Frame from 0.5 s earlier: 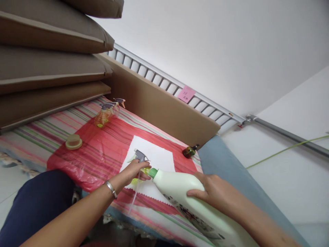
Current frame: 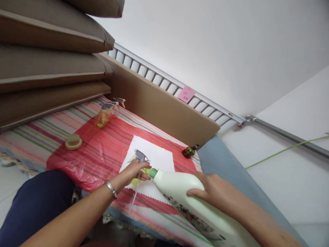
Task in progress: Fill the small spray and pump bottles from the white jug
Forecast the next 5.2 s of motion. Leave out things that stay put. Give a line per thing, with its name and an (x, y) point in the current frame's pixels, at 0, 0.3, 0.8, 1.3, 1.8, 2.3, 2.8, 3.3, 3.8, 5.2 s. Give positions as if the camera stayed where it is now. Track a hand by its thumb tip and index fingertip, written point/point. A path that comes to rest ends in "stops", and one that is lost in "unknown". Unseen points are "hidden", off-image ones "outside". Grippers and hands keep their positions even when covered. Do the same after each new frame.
white detergent jug with green spout: (195, 206) (195, 205) (196, 205) (196, 205) (196, 205) (185, 202) (176, 156) (168, 146) (167, 144) (167, 144)
grey trigger spray head with tube: (140, 155) (140, 155) (140, 155) (140, 156) (140, 156) (136, 152) (137, 153) (138, 155) (139, 154) (158, 155)
left hand: (150, 162)/(148, 164) (151, 162)/(148, 164) (151, 162)/(148, 164) (150, 162)/(149, 164) (151, 163)/(149, 164) (147, 157)/(145, 159) (148, 157)/(145, 159) (148, 157)/(144, 159) (151, 159)/(147, 159) (144, 160)/(147, 159)
right hand: (188, 188)/(196, 186) (188, 188)/(196, 186) (188, 188)/(196, 185) (188, 188)/(196, 185) (188, 187)/(196, 183) (186, 188)/(188, 186) (184, 156)/(185, 158) (171, 147)/(172, 150) (154, 156)/(153, 152) (157, 156)/(157, 156)

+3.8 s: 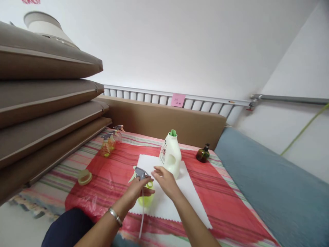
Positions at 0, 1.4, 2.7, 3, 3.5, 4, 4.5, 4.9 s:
grey trigger spray head with tube: (140, 173) (153, 169) (148, 177) (149, 177) (148, 176) (150, 177) (148, 177) (152, 179)
left hand: (152, 176)/(151, 176) (145, 177)/(150, 177) (149, 193)/(151, 179) (150, 192)/(152, 179) (152, 185)/(148, 181) (154, 187)/(153, 180) (149, 191)/(148, 181) (150, 175)/(153, 175)
right hand: (154, 171)/(155, 167) (152, 170)/(153, 170) (148, 179)/(148, 178) (149, 178)/(149, 178) (147, 178)/(148, 179) (148, 179)/(149, 180) (148, 179)/(150, 181) (149, 183)/(149, 178)

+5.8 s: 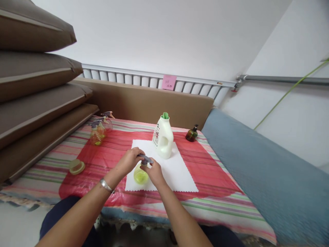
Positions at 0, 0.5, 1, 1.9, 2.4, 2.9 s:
left hand: (142, 157)/(145, 156) (141, 157)/(145, 156) (141, 157)/(145, 157) (141, 158)/(145, 157) (140, 157)/(144, 157) (142, 158)/(141, 144)

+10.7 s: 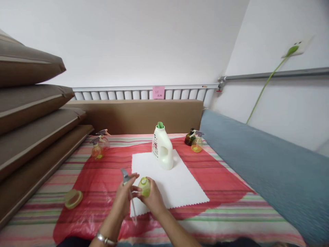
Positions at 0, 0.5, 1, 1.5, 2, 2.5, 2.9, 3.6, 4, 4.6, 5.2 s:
white detergent jug with green spout: (162, 146) (162, 146) (162, 146) (162, 147) (175, 149) (198, 202) (198, 209) (197, 202) (196, 201) (196, 199) (197, 197)
second yellow translucent spray bottle: (144, 187) (143, 187) (146, 187) (146, 189) (143, 190) (143, 195) (143, 196) stops
second grey trigger spray head with tube: (126, 177) (131, 176) (135, 174) (136, 173) (133, 175) (134, 175) (135, 175) (138, 176) stops
left hand: (136, 175)/(135, 174) (142, 176)/(142, 174) (147, 179)/(145, 174) (145, 174)/(145, 174) (142, 173)/(144, 174) (143, 175)/(145, 175) (144, 176)/(146, 176) (147, 176)/(149, 177) stops

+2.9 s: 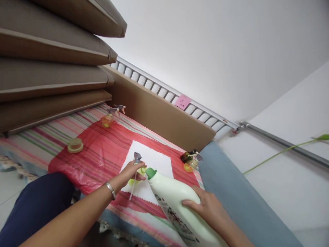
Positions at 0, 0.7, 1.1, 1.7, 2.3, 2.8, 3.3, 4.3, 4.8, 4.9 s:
white detergent jug with green spout: (184, 211) (186, 205) (187, 204) (189, 203) (190, 202) (189, 201) (190, 201) (189, 200) (180, 186) (180, 178)
right hand: (184, 199)/(186, 196) (183, 192)/(188, 189) (185, 191)/(190, 187) (186, 189)/(192, 186) (185, 188)/(189, 182) (184, 186)/(188, 181) (184, 187)/(189, 182) (184, 186)/(189, 182) (184, 174)/(185, 173) (185, 168)/(186, 169)

